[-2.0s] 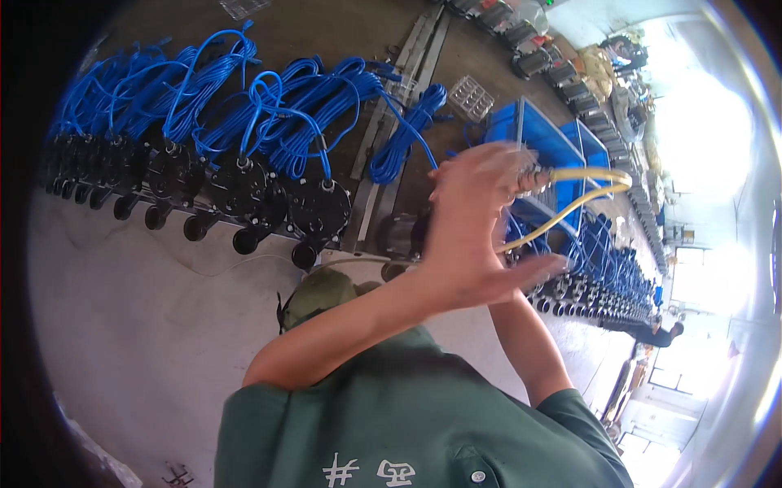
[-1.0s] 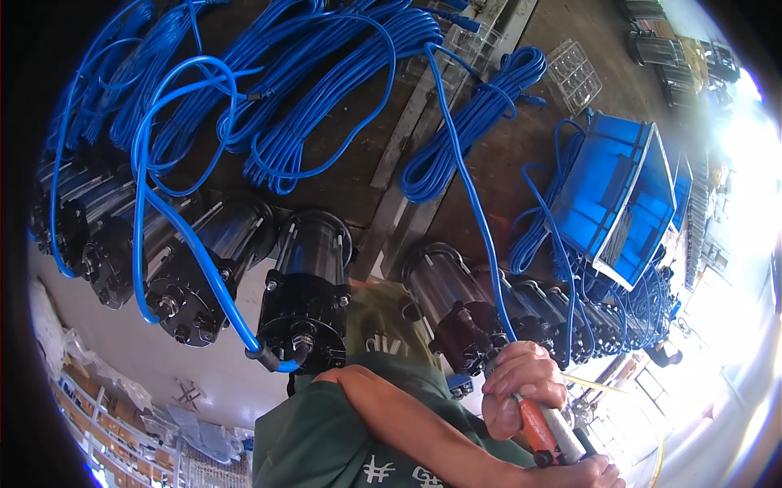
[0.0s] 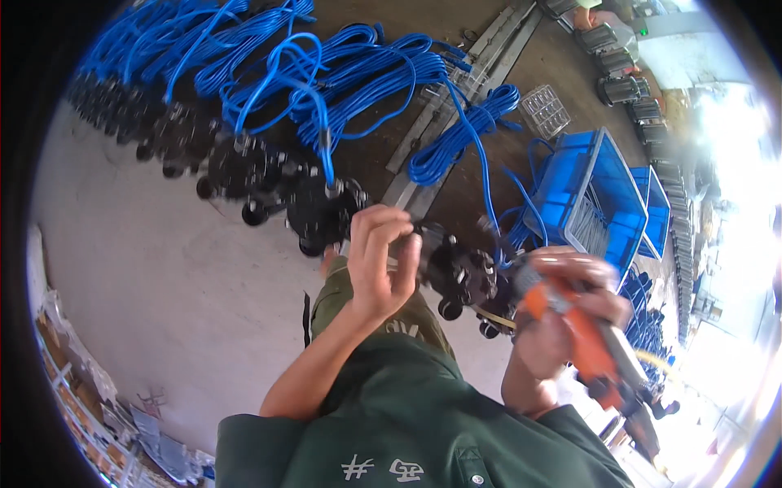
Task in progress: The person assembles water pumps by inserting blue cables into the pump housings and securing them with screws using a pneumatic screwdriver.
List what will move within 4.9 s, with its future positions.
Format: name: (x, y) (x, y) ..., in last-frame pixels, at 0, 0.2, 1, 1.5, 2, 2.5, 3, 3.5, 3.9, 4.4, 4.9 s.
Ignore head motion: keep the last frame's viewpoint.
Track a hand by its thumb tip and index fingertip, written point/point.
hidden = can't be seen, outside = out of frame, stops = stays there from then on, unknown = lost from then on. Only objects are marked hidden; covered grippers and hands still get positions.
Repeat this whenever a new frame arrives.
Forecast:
orange pneumatic screwdriver with air hose: (574, 332) (601, 449) (553, 406) (557, 351) (546, 347) (534, 250) (532, 255) (533, 252) (533, 250) (504, 326) (501, 308)
black and steel water pump with blue cable: (455, 268) (455, 268) (455, 268) (448, 259) (448, 256) (456, 269) (458, 265) (462, 264) (465, 260) (466, 260) (443, 250)
left hand: (410, 239)/(412, 231) (397, 299)/(396, 295) (449, 268)/(460, 269) (445, 267)/(455, 267) (438, 270)/(446, 273) (452, 284)/(437, 222) (449, 283)/(440, 225) (451, 283)/(440, 225) (453, 281)/(441, 225) (455, 277)/(433, 230) (410, 263)/(406, 254)
right hand: (541, 326)/(585, 299) (600, 479)/(645, 473) (539, 395)/(561, 354) (526, 330)/(544, 312) (514, 332)/(526, 296) (493, 233)/(502, 210) (498, 239)/(505, 214) (500, 238)/(505, 212) (503, 237)/(511, 202) (463, 307)/(469, 288) (460, 297)/(462, 271)

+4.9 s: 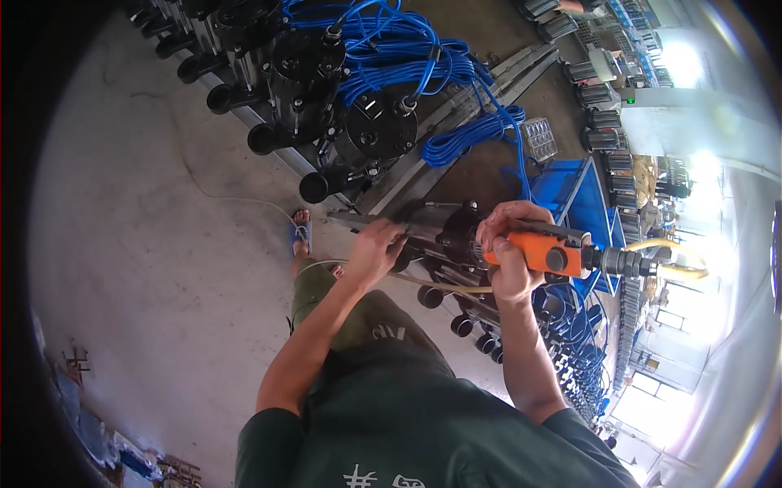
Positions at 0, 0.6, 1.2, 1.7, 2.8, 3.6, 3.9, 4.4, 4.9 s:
orange pneumatic screwdriver with air hose: (540, 251) (539, 259) (548, 319) (611, 350) (582, 281) (599, 269) (559, 245) (539, 268) (559, 295)
black and steel water pump with blue cable: (442, 229) (440, 233) (484, 239) (484, 239) (475, 243) (455, 246) (500, 195) (439, 229) (459, 220)
left hand: (402, 240)/(402, 228) (405, 238)/(405, 232) (527, 132)/(528, 126) (439, 236)/(440, 240) (457, 225)/(458, 227) (409, 215)/(420, 212) (453, 172)/(447, 162) (399, 267)/(393, 234) (443, 244)/(426, 198)
right hand: (499, 241)/(509, 212) (496, 247)/(508, 223) (527, 278)/(548, 266) (590, 330)/(605, 330) (558, 253)/(564, 252) (564, 241)/(579, 237) (529, 219)/(541, 213) (497, 243)/(510, 227) (532, 270)/(549, 249)

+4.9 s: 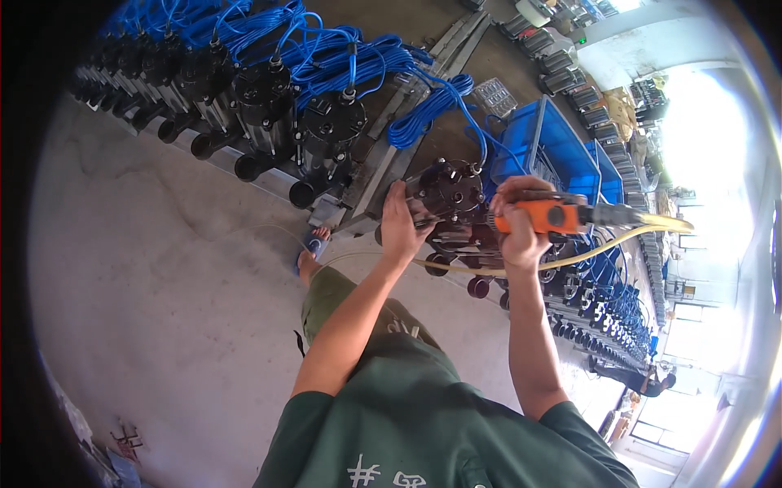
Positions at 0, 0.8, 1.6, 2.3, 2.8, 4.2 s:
orange pneumatic screwdriver with air hose: (540, 217) (522, 231) (622, 173) (636, 244) (626, 302) (575, 242)
black and steel water pump with blue cable: (440, 195) (430, 213) (448, 150) (466, 154) (458, 149) (437, 198)
left hand: (432, 221)/(401, 183) (428, 239)/(412, 179) (453, 179)/(421, 146) (449, 130)/(432, 118) (465, 162)/(424, 133) (419, 255)/(417, 248)
right hand: (505, 203)/(513, 179) (489, 221)/(492, 205) (596, 148)/(603, 132) (625, 228)/(637, 205) (616, 291)/(627, 271) (550, 231)/(559, 213)

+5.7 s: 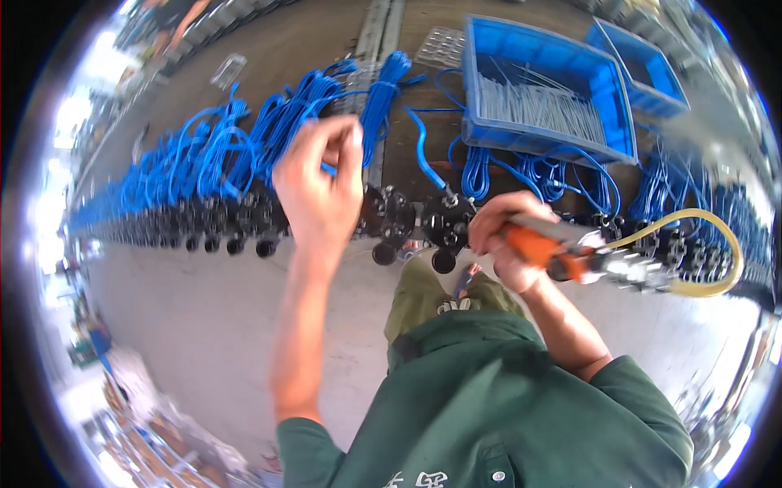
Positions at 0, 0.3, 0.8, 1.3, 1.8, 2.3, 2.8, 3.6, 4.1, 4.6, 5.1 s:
orange pneumatic screwdriver with air hose: (544, 246) (518, 304) (530, 233) (518, 223) (514, 237) (575, 337) (560, 342) (500, 340) (462, 308) (454, 230) (468, 214)
long steel screw: hidden hidden hidden hidden hidden hidden (393, 181) (438, 210) (441, 217) (448, 225) (453, 223)
left hand: (365, 138)/(365, 132) (444, 185)/(447, 179) (453, 213)/(462, 222) (460, 214)/(462, 219) (516, 96)/(520, 98) (531, 109)/(531, 107) (382, 180)/(386, 177) (416, 209)/(420, 200) (428, 213)/(429, 211) stops
right hand: (482, 241)/(477, 208) (470, 267)/(478, 251) (482, 207)/(499, 198) (484, 196)/(499, 184) (486, 204)/(495, 181) (556, 293)/(569, 281) (527, 297)/(541, 285) (457, 281)/(478, 262) (430, 261)/(441, 238) (426, 198)/(430, 179) (429, 199)/(431, 177)

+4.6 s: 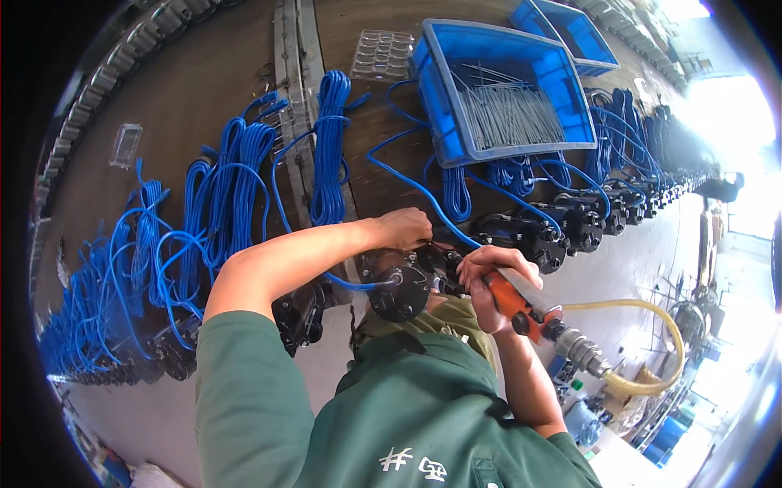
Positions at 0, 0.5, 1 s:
orange pneumatic screwdriver with air hose: (519, 301) (519, 278) (506, 266)
right hand: (476, 272)/(477, 254) (470, 266)/(468, 246) (460, 259)/(456, 247)

